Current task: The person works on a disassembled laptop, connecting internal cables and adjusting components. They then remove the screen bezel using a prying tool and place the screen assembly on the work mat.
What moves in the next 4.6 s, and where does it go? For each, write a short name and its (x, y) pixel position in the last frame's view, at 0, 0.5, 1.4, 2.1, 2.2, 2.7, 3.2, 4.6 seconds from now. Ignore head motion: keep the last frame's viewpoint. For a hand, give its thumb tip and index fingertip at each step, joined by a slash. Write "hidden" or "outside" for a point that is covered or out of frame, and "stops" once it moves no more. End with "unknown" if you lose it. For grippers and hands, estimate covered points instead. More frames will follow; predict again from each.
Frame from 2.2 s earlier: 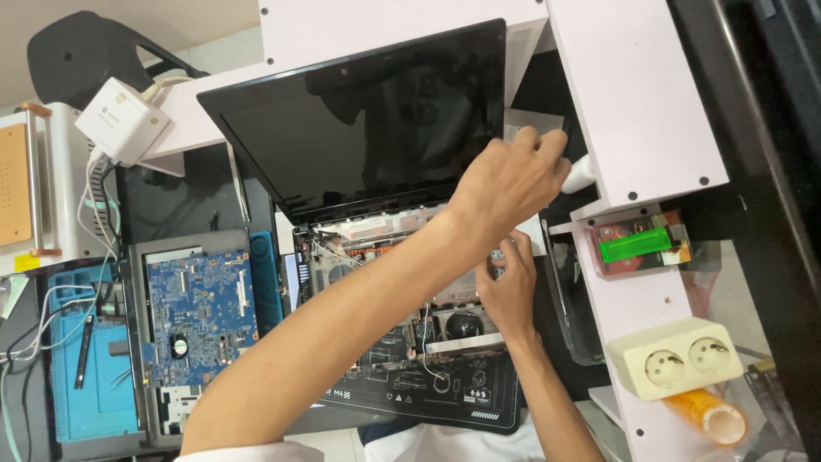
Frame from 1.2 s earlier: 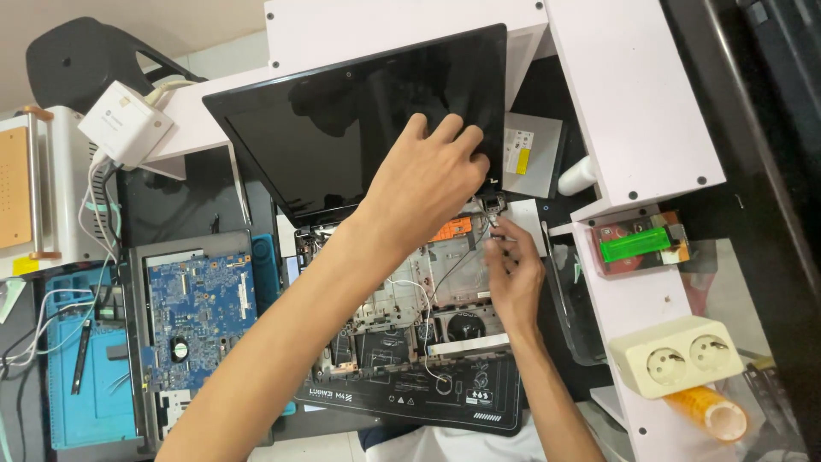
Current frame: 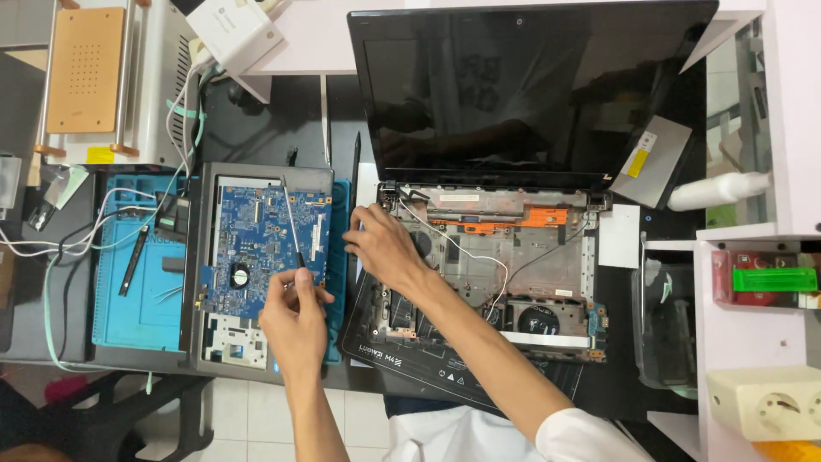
black-handled screwdriver: (298, 250) (453, 243) hidden hidden hidden hidden hidden hidden
left hand: (307, 269)/(313, 278) (450, 248)/(446, 236) (593, 186)/(600, 178) (647, 180)/(639, 175) (642, 179)/(636, 176) (641, 186)/(635, 183) (638, 187)/(630, 187) (663, 171)/(655, 177)
right hand: (349, 251)/(344, 238) (570, 236)/(584, 220) (577, 236)/(594, 225) (577, 240)/(592, 227) (577, 240)/(591, 227) (580, 240)/(593, 229) (587, 236)/(599, 231) (576, 241)/(601, 228)

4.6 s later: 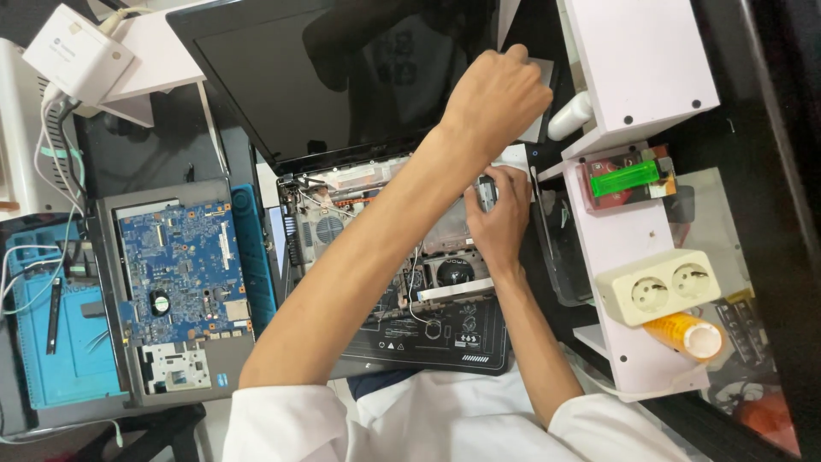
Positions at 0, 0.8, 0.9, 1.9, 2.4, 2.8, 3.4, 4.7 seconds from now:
black-handled screwdriver: hidden hidden hidden hidden hidden hidden (378, 200) (199, 297)
thin white antenna wire: (413, 269) (413, 269) (413, 269) (413, 269) (413, 269) (413, 269) (413, 269) (349, 298)
left hand: (517, 102)/(512, 109) (502, 102)/(498, 100) (504, 101)/(502, 101) (499, 107)/(496, 109) (498, 108)/(491, 109) (490, 105)/(487, 103) (374, 201)/(362, 197) (202, 322)/(214, 322)
right hand: (469, 189)/(485, 171) (465, 192)/(479, 171) (466, 191)/(479, 169) (463, 193)/(483, 168) (468, 191)/(483, 174) (466, 190)/(478, 171) (453, 199)/(459, 172) (294, 234)/(291, 215)

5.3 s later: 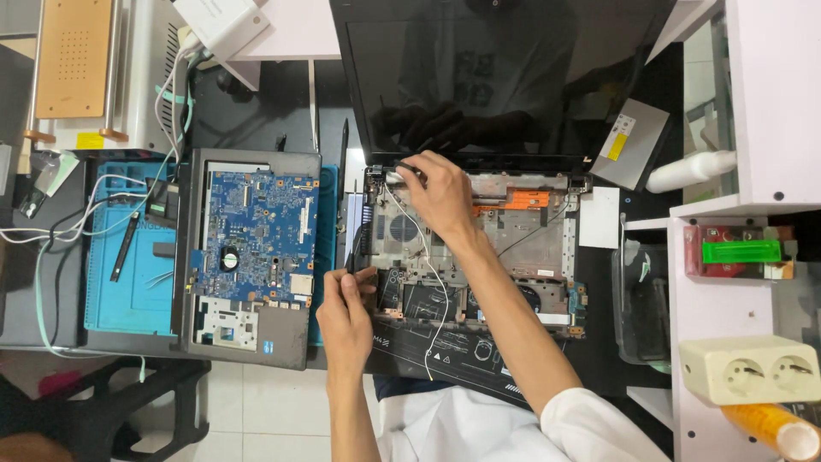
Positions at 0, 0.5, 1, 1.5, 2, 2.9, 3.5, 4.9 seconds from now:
black Acer laptop screen assembly: (490, 77) (490, 77) (490, 77) (489, 75) (495, 72) (490, 99) (473, 189) (477, 264)
black-handled screwdriver: (350, 250) (355, 242) (353, 221) hidden hidden hidden hidden (349, 251)
thin white antenna wire: (430, 266) (433, 267) (442, 274) (442, 274) (442, 274) (447, 301) (461, 336) (482, 368)
left hand: (348, 274)/(356, 278) (342, 255)/(340, 261) (355, 245)/(345, 253) (361, 154)/(350, 131) (364, 142)/(358, 132) (343, 176)/(334, 162) (345, 247)/(344, 233) (368, 287)/(352, 285)
right hand: (402, 168)/(406, 163) (418, 184)/(422, 179) (608, 152)/(633, 134) (599, 136)/(594, 141) (608, 137)/(603, 147) (618, 163)/(610, 170) (587, 215)/(583, 188) (579, 274)/(596, 270)

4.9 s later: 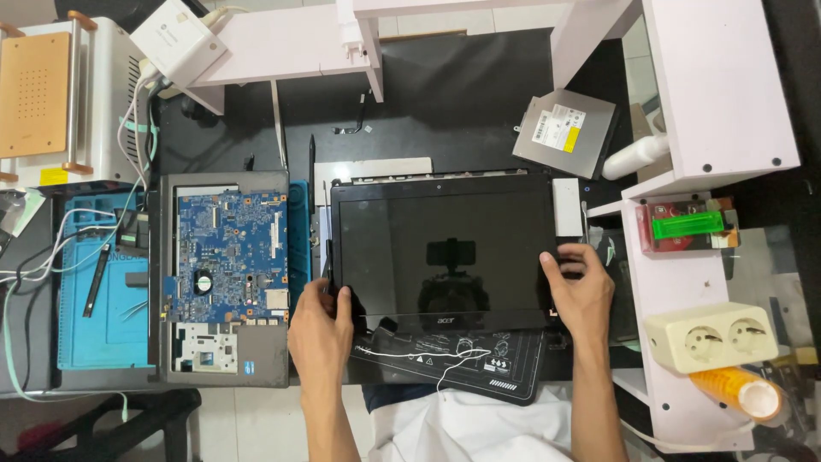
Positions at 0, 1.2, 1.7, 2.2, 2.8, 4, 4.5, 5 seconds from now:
black Acer laptop screen assembly: (444, 254) (264, 268) (205, 294) (179, 288) (303, 234) (451, 213) stops
laptop bottom chassis with orange strip: (444, 254) (254, 251) (189, 283) (198, 286) (207, 289) stops
thin white antenna wire: (462, 355) (372, 346) (358, 332) (371, 323) (386, 348) (458, 345) stops
left hand: (344, 288)/(329, 289) (215, 390)/(202, 382) (204, 412)/(201, 418) (188, 403)/(200, 418) (211, 334)/(202, 334) (359, 233)/(343, 228) (366, 233)/(341, 226) (412, 291)/(402, 259)
right hand: (545, 256)/(561, 251) (333, 191)/(338, 167) (204, 203)/(203, 180) (177, 192)/(186, 173) (397, 149)/(405, 142) (525, 218)/(561, 187) (483, 263)/(494, 224) (458, 289)/(459, 256)

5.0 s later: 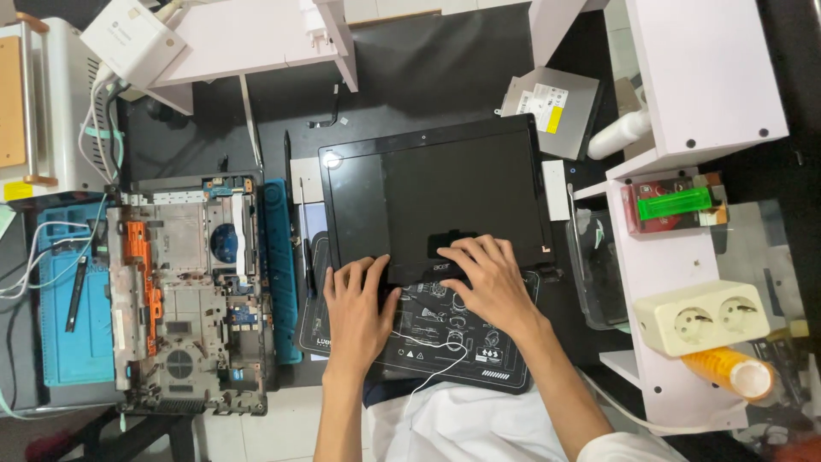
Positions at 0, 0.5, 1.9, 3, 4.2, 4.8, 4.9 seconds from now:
black-handled screwdriver: (308, 250) (308, 250) (310, 258) (256, 302) (305, 283) (319, 279) (319, 278)
left hand: (396, 289)/(384, 257) (398, 285)/(392, 259) (317, 286)/(303, 284) (222, 322)/(217, 314) (293, 298)/(287, 290) (305, 285)/(287, 287) (297, 290)/(292, 278)
right hand: (445, 284)/(444, 250) (445, 284)/(446, 255) (349, 310)/(342, 282) (344, 301)/(344, 292) (371, 285)/(360, 261) stops

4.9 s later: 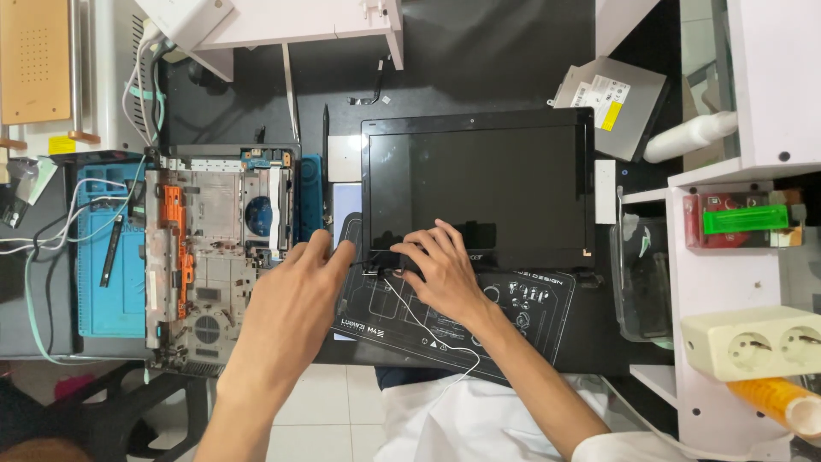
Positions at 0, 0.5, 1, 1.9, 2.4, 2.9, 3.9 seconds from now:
black-handled screwdriver: (357, 262) (348, 262) (347, 264) (358, 269) (296, 258) (350, 244) (370, 190)
left hand: (335, 272)/(331, 260) (329, 275)/(320, 262) (336, 272)/(325, 261) (340, 276)/(326, 278) (272, 278)/(265, 277) (328, 263)/(325, 265) (365, 198)/(356, 193)
right hand: (401, 274)/(395, 249) (401, 275)/(397, 250) (411, 284)/(394, 249) (415, 260)/(413, 257) (355, 241)/(357, 236) (430, 237)/(431, 218) (570, 253)/(580, 229)

